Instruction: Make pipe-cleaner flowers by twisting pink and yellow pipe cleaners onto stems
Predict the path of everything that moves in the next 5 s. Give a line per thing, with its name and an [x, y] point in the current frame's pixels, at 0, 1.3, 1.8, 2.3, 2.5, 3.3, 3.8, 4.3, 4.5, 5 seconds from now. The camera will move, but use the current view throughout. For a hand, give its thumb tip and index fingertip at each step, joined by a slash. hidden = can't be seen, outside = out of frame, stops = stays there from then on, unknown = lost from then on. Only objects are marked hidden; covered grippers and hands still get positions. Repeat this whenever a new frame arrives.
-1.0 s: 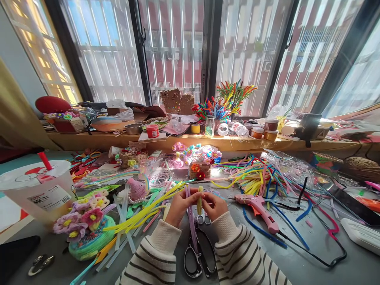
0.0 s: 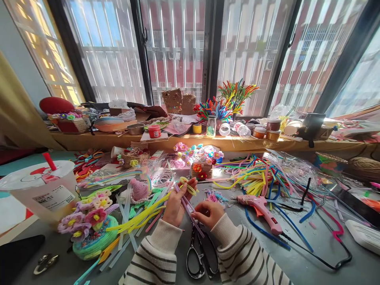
folded yellow pipe cleaner: [188, 187] [163, 173] [191, 186] [196, 189] [198, 190] [201, 195] stops
pink pipe cleaner: [190, 207] [195, 192] [205, 189] [207, 193] [206, 194] [207, 195] [206, 195] [208, 197] [208, 197] [210, 202]
pink pipe cleaner: [188, 211] [187, 228] stops
left hand: [188, 185]/[188, 181] [176, 184]/[172, 175] [196, 194]/[194, 186] [203, 193]/[199, 189] [205, 195]/[201, 190] [210, 202]/[204, 195] [210, 205]/[204, 196] [210, 205]/[205, 193] [211, 206]/[205, 194] [209, 202]/[205, 193]
right hand: [191, 213]/[193, 215] [207, 195]/[206, 204] [215, 189]/[213, 197] [207, 194]/[204, 196] [208, 193]/[207, 195] [209, 193]/[209, 194] [208, 194]/[207, 197] unknown

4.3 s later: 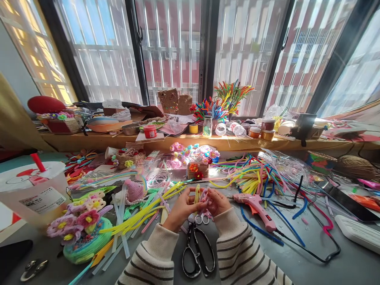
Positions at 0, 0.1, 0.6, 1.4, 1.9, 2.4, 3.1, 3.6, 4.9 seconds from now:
left hand: [206, 204]/[201, 193] [206, 204]/[201, 193] [205, 201]/[201, 192] [207, 210]/[202, 194] [207, 208]/[204, 192] [206, 208]/[203, 192] [205, 208]/[202, 194] [197, 191]/[197, 194] [200, 198]/[202, 199]

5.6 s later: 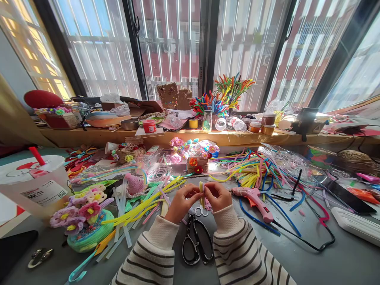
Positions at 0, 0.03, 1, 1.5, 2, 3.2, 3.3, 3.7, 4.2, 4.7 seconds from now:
left hand: [203, 195]/[205, 193] [203, 195]/[205, 194] [204, 201]/[209, 196] [202, 200]/[207, 201] [203, 197]/[206, 201] [203, 193]/[202, 204] [203, 193]/[202, 204] [203, 191]/[202, 204] [204, 193]/[204, 206] [182, 190]/[184, 195]

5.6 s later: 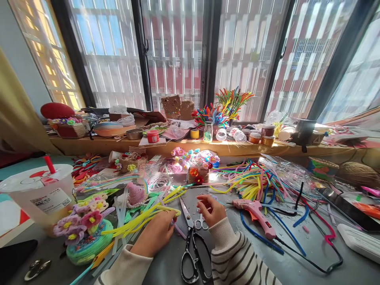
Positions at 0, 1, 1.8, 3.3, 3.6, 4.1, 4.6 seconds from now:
folded yellow pipe cleaner: hidden [202, 194] [184, 188] [195, 190] [194, 189] [198, 194] [196, 193]
pink pipe cleaner: [178, 228] [201, 200] [202, 189] [202, 190] [200, 190] [202, 196] [200, 194]
left hand: [171, 226]/[178, 221] [205, 199]/[202, 198] [191, 190]/[189, 191] [198, 193]/[203, 195] [197, 194]/[201, 196] [200, 199]/[202, 203] [198, 200]/[202, 202]
right hand: [200, 202]/[196, 200] [202, 199]/[199, 191] [218, 190]/[224, 189] [212, 190]/[211, 191] [207, 192]/[206, 192] [207, 191]/[206, 196] [204, 192]/[202, 196]

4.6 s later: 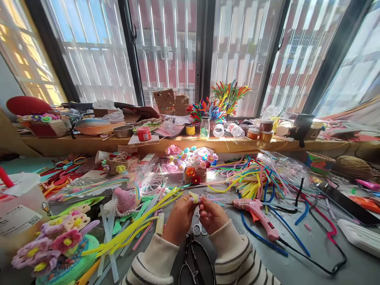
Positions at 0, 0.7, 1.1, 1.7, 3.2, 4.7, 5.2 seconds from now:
pink pipe cleaner: hidden [202, 192] [200, 199] hidden hidden hidden hidden
pink pipe cleaner: [199, 203] [207, 194] [202, 202] [210, 200] [192, 200] [196, 208] [198, 204]
left hand: [196, 204]/[201, 206] [187, 195]/[191, 189] [199, 202]/[201, 193] [195, 197]/[201, 191] [189, 198]/[192, 201] [196, 209]/[195, 212] [195, 204]/[194, 210]
right hand: [203, 196]/[200, 201] [212, 192]/[209, 194] [205, 196]/[201, 197] [203, 196]/[199, 195] [197, 205]/[192, 205] [198, 208]/[197, 211] [203, 202]/[201, 207]

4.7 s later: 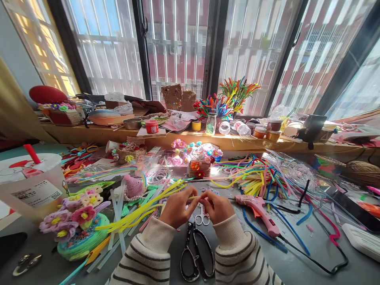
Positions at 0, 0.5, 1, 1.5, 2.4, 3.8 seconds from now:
left hand: [199, 199]/[198, 202] [199, 194]/[198, 200] [202, 198]/[199, 206] [201, 199]/[199, 207] [199, 198]/[192, 214] [201, 196]/[200, 198]
right hand: [201, 199]/[200, 202] [207, 193]/[204, 198] [205, 197]/[202, 208] [205, 197]/[204, 206] [200, 206]/[200, 203] [197, 204]/[199, 206]

